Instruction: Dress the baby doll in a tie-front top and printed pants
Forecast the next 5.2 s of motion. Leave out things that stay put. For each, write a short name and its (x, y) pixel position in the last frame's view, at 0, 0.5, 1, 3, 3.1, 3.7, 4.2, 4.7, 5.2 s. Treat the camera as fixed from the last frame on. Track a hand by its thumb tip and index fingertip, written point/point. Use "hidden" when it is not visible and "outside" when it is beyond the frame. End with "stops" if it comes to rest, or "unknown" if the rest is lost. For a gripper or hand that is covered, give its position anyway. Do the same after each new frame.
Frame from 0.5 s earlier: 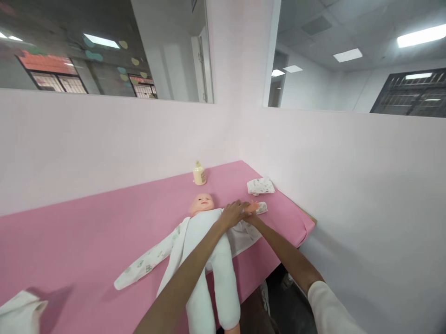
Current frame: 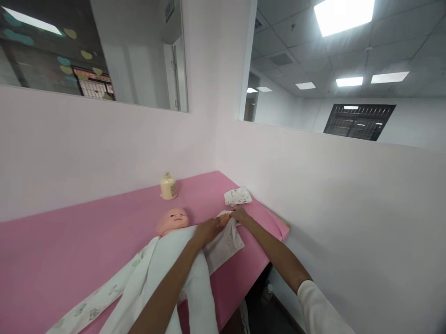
white printed tie-front baby top: (164, 258) (158, 259) (157, 260) (179, 267) (180, 267) (181, 263) (181, 260) stops
baby doll with white cloth body: (177, 264) (175, 270) (183, 274) (187, 279) stops
left hand: (223, 227)/(221, 225) (219, 225)/(219, 225) (212, 238)/(211, 233) (160, 248)/(158, 254) (159, 249)/(159, 253) (148, 246)/(154, 239) (169, 240)/(173, 235) (175, 237)/(177, 235) (177, 237)/(179, 238)
right hand: (227, 211)/(229, 213) (224, 221)/(220, 220) (228, 241)/(223, 231) (192, 243)/(196, 236) (195, 239)/(197, 230) (191, 230)/(196, 233) (189, 227)/(187, 230) (187, 229)/(183, 231) (185, 231)/(179, 233)

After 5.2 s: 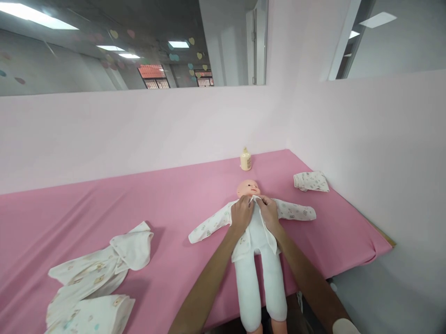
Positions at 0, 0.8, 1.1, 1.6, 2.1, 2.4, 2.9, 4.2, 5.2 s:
left hand: (250, 201)/(251, 202) (249, 198)/(249, 204) (249, 199)/(251, 202) (246, 213)/(248, 211) (238, 215)/(242, 217) (241, 213)/(244, 207) (243, 210)/(245, 206) (249, 209)/(252, 217) (247, 209)/(244, 219)
right hand: (257, 198)/(252, 199) (256, 207)/(249, 199) (255, 206)/(249, 201) (262, 211)/(257, 209) (265, 214)/(261, 213) (264, 213)/(260, 215) (259, 208)/(255, 209) (255, 217)/(247, 217) (253, 221)/(246, 212)

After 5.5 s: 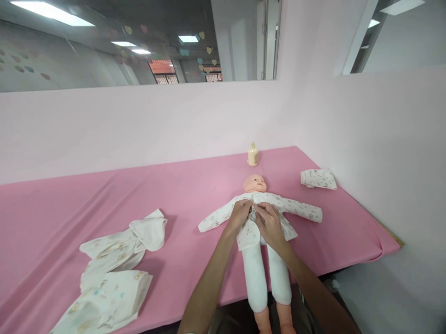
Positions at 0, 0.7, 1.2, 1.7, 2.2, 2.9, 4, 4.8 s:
left hand: (254, 204)/(250, 210) (254, 217)/(257, 219) (248, 209)/(252, 217) (257, 220)/(259, 217) (253, 226)/(256, 223) (257, 223)/(261, 220) (260, 227)/(264, 225) (261, 221)/(264, 228)
right hand: (259, 213)/(251, 206) (262, 213)/(264, 212) (267, 220)/(261, 216) (262, 218)/(257, 216) (263, 221)/(259, 211) (272, 221)/(267, 224) (269, 233)/(261, 226) (269, 237)/(264, 221)

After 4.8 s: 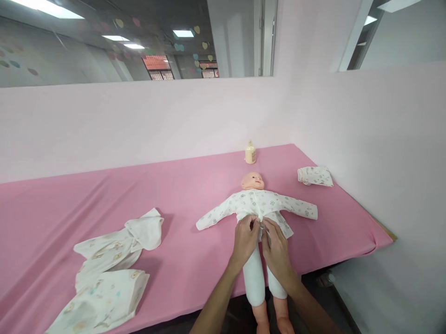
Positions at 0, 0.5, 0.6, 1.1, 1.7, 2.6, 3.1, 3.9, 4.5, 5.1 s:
white printed tie-front baby top: (257, 207) (257, 207) (257, 207) (258, 208) (258, 211) (258, 193) stops
left hand: (257, 219)/(261, 226) (257, 218)/(259, 226) (257, 217)/(259, 226) (258, 240)/(258, 229) (248, 241)/(252, 244) (239, 191)/(240, 191) (239, 220)/(236, 192) (228, 207)/(236, 193) (232, 215)/(234, 200) (241, 214)/(234, 198)
right hand: (266, 234)/(260, 219) (265, 234)/(259, 219) (264, 234)/(258, 220) (268, 243)/(263, 232) (270, 242)/(263, 240) (270, 188)/(268, 191) (275, 220)/(274, 194) (274, 204)/(274, 196) (301, 185)/(307, 174) (310, 171)/(309, 172)

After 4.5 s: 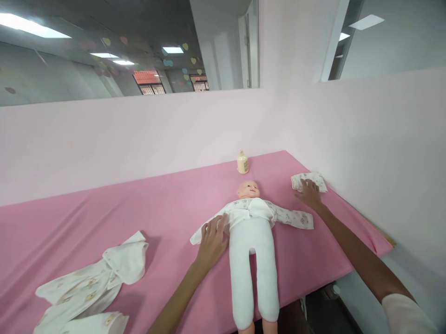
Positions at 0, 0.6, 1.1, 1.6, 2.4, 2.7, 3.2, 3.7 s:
white printed baby pants: (309, 182) (308, 179) (274, 205) (257, 276) (255, 283) (294, 290) hidden hidden
left hand: (225, 234)/(227, 217) (236, 231)/(227, 214) (256, 234)/(239, 209) (211, 240)/(212, 254) (225, 251)/(207, 208) (213, 220)/(218, 207) (223, 195)/(227, 212) (237, 209)/(245, 219)
right hand: (296, 194)/(301, 182) (304, 179)/(303, 179) (291, 188)/(280, 187) (285, 239)/(278, 242) (265, 206)/(259, 194) (308, 189)/(301, 180) (295, 234)/(276, 194) (275, 227)/(267, 230)

